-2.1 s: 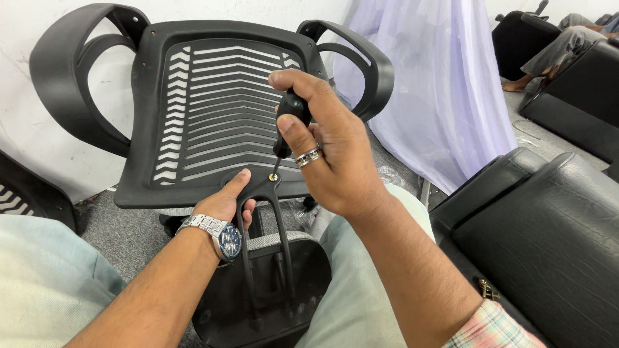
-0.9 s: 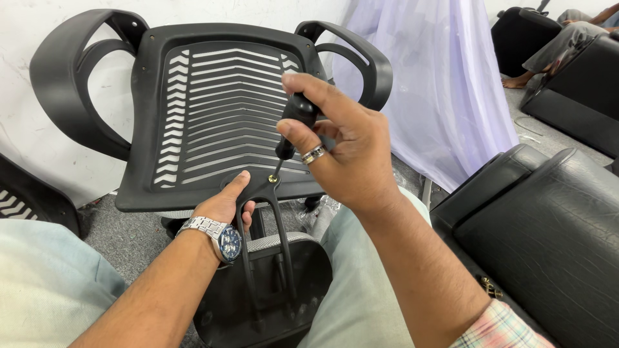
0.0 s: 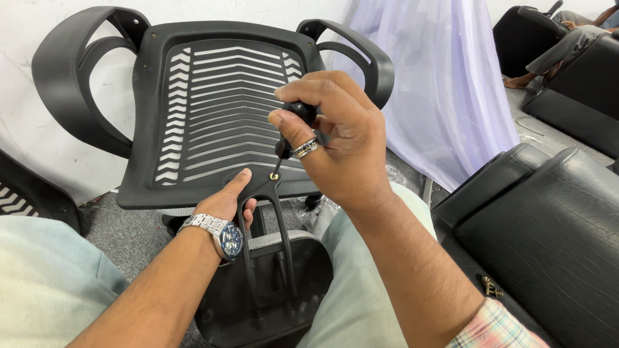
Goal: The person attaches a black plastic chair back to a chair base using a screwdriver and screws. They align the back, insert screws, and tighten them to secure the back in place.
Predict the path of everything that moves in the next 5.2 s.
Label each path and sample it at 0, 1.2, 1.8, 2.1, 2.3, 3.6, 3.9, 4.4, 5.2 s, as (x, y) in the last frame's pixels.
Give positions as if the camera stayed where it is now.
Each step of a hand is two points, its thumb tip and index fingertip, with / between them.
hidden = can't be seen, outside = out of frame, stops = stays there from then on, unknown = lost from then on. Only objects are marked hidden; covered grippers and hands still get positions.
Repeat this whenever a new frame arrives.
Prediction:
right hand: (272, 115)/(280, 91) (298, 114)/(294, 91) (289, 111)/(314, 90) (295, 125)/(298, 88) (282, 121)/(294, 85) (283, 122)/(292, 93) (294, 123)/(291, 87) (280, 122)/(290, 83) (276, 114)/(287, 83)

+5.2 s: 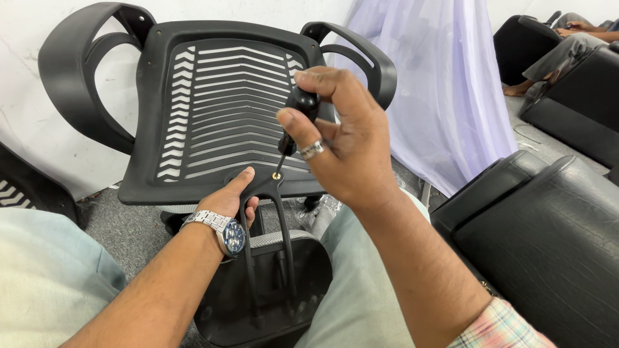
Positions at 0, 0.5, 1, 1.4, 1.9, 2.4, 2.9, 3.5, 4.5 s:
black-handled screwdriver: (292, 132) (293, 133) (293, 130) (288, 132) (288, 137) (292, 132) (289, 131) (284, 133) (306, 147)
right hand: (284, 112)/(296, 81) (284, 123)/(302, 92) (306, 114)/(309, 90) (276, 113)/(304, 91) (284, 118)/(288, 89) (276, 114)/(292, 84) (291, 114)/(290, 80) (266, 114)/(286, 84) (293, 104)/(298, 105)

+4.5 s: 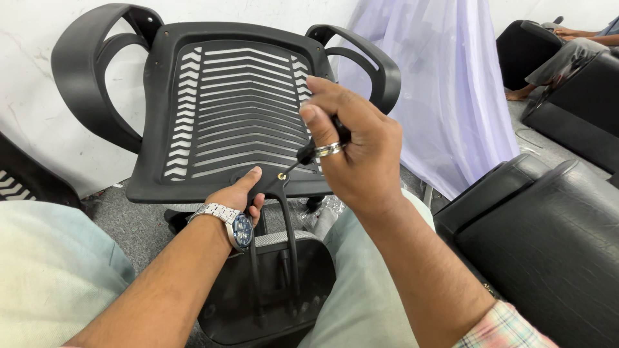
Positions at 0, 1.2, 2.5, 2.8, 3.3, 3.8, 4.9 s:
black-handled screwdriver: (315, 148) (298, 131) (299, 131) (295, 131) (298, 129) (299, 129) (308, 128)
right hand: (303, 105)/(308, 107) (298, 110)/(300, 57) (284, 107)/(304, 77) (301, 99)/(298, 73) (286, 102)/(314, 88) (313, 102)/(303, 66) (303, 112)/(322, 62)

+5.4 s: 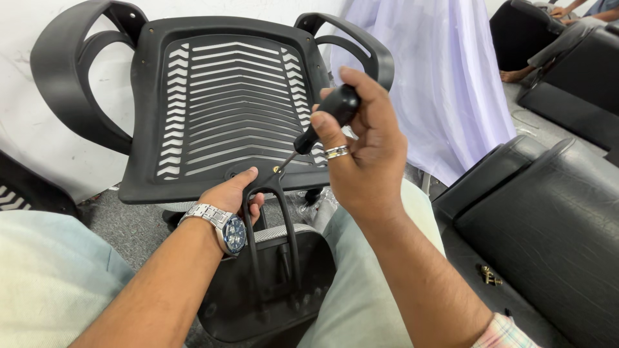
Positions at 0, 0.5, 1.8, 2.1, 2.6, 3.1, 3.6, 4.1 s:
black-handled screwdriver: (315, 131) (321, 161) (481, 318) (492, 321) stops
left hand: (256, 168)/(255, 185) (273, 181)/(241, 178) (496, 277)/(492, 286) (505, 281)/(502, 296) (508, 275)/(499, 286) (511, 280)/(504, 294) (512, 280)/(504, 294) (516, 281)/(505, 296)
right hand: (317, 116)/(343, 75) (376, 153)/(369, 163) (529, 309)/(512, 300) (496, 331)/(491, 312) (478, 334)/(474, 319) (492, 276)/(508, 265) (488, 271)/(491, 265) (499, 275)/(501, 272)

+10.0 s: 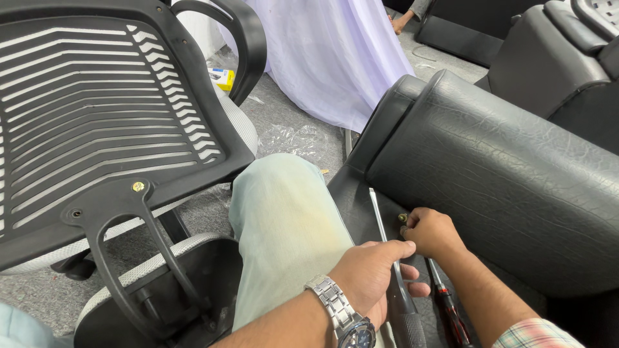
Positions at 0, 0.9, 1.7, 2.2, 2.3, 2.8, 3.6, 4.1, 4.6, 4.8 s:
black-handled screwdriver: (398, 282) (397, 268) (386, 242) (380, 230) (380, 229) (380, 224) (384, 216) (384, 219) (378, 226) (380, 226)
brass screw: hidden (410, 242) (409, 234) (409, 227) (408, 228) (409, 226) (410, 224) hidden hidden hidden
left hand: (407, 240)/(408, 253) (415, 224)/(417, 241) (400, 226)/(400, 238) (397, 220)/(392, 233) (399, 220)/(391, 232) (399, 222)/(389, 230) (398, 219)/(389, 225) (400, 222)/(390, 226) stops
right hand: (404, 233)/(411, 229) (407, 230)/(401, 231) (410, 235)/(395, 235) (419, 226)/(404, 221) (416, 224)/(402, 220) (410, 226)/(403, 221) (419, 219)/(408, 214) (413, 224)/(404, 220) (405, 227)/(398, 228) (402, 228)/(398, 228)

